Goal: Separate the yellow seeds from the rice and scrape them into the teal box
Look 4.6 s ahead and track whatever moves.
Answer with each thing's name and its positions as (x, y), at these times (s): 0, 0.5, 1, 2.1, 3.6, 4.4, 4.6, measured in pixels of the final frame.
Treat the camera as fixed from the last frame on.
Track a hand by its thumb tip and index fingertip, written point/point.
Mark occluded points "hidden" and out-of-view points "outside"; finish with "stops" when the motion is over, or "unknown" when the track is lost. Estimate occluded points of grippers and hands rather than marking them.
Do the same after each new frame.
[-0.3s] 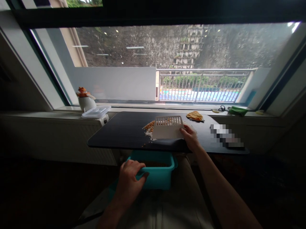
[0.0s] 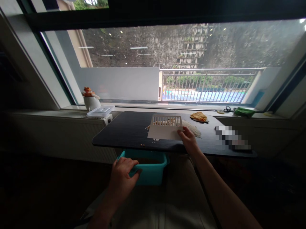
white slotted plastic scraper: (165, 127) (155, 130) (158, 128) (178, 127) stops
teal plastic box: (143, 167) (141, 167) (140, 167) (159, 172) stops
left hand: (137, 169)/(139, 166) (135, 168)/(137, 165) (135, 168)/(136, 165) (151, 173)/(153, 171) stops
right hand: (177, 130)/(176, 128) (168, 132)/(167, 129) (172, 130)/(171, 127) (189, 128)/(188, 126) stops

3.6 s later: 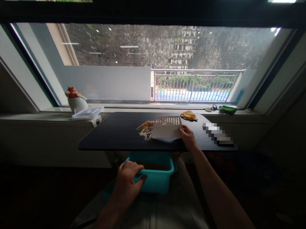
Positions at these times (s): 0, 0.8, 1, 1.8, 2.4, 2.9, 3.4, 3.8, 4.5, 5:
white slotted plastic scraper: (167, 127) (169, 127) (169, 127) (167, 128) (167, 128) (167, 128) (165, 130) (165, 130) (158, 133) (168, 128)
right hand: (178, 127)/(177, 125) (179, 127)/(178, 125) (179, 128)/(178, 125) (178, 127)/(177, 125) (178, 127)/(177, 125) (177, 127)/(176, 125) (177, 128)/(176, 126) (177, 128)/(175, 126) (171, 129)/(170, 128) (179, 128)/(177, 126)

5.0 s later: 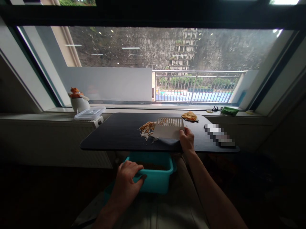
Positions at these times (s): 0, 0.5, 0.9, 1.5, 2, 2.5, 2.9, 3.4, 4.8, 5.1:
white slotted plastic scraper: (169, 128) (168, 127) (167, 127) (168, 127) (166, 127) (165, 128) (163, 129) (163, 135) (166, 125) (167, 126)

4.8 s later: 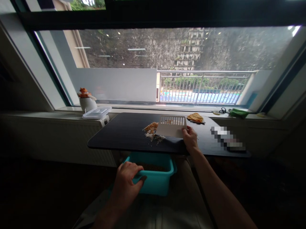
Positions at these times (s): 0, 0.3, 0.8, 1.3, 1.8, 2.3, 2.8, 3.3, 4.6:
white slotted plastic scraper: (172, 127) (172, 127) (171, 128) (171, 128) (169, 128) (170, 129) (170, 129) (169, 128) (160, 132)
right hand: (182, 127)/(182, 126) (183, 128)/(182, 126) (182, 128)/(181, 126) (182, 128)/(181, 127) (181, 128)/(180, 127) (183, 129)/(181, 128) (183, 129)/(181, 127) (181, 128)/(180, 127) (172, 130)/(172, 128)

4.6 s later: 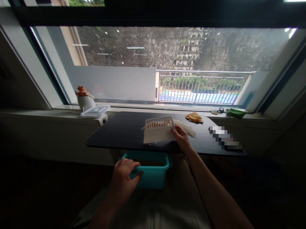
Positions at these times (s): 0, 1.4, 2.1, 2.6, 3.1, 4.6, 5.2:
white slotted plastic scraper: (159, 130) (167, 127) (166, 128) (164, 128) (161, 127) (180, 122) (169, 125)
teal plastic box: (145, 169) (147, 170) (147, 170) (147, 170) (144, 169) (145, 169) (151, 172)
left hand: (139, 170)/(140, 167) (140, 171)/(141, 168) (141, 171)/(141, 168) (140, 171)/(142, 168) (137, 170)/(139, 167) (139, 170)/(141, 168) (143, 173)/(145, 171)
right hand: (171, 129)/(171, 127) (179, 128)/(177, 126) (178, 128)/(177, 126) (177, 128)/(176, 127) (172, 127)/(171, 126) (187, 129)/(187, 129) (178, 128)/(178, 130)

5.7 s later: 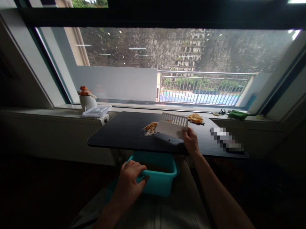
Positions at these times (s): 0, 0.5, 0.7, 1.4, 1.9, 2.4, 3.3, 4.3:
white slotted plastic scraper: (173, 126) (193, 143) (190, 133) (169, 128) (151, 134) (165, 123) (160, 123) (161, 124)
teal plastic box: (153, 174) (164, 178) (162, 177) (149, 171) (140, 170) stops
left hand: (145, 175)/(147, 173) (155, 178)/(157, 177) (153, 177)/(155, 175) (142, 171)/(143, 169) (131, 171)/(134, 168) stops
right hand: (183, 129)/(182, 130) (208, 149)/(207, 146) (202, 140)/(200, 138) (180, 131)/(179, 130) (164, 136)/(163, 135) (175, 125)/(174, 125) (171, 124)/(169, 124) (171, 126)/(169, 125)

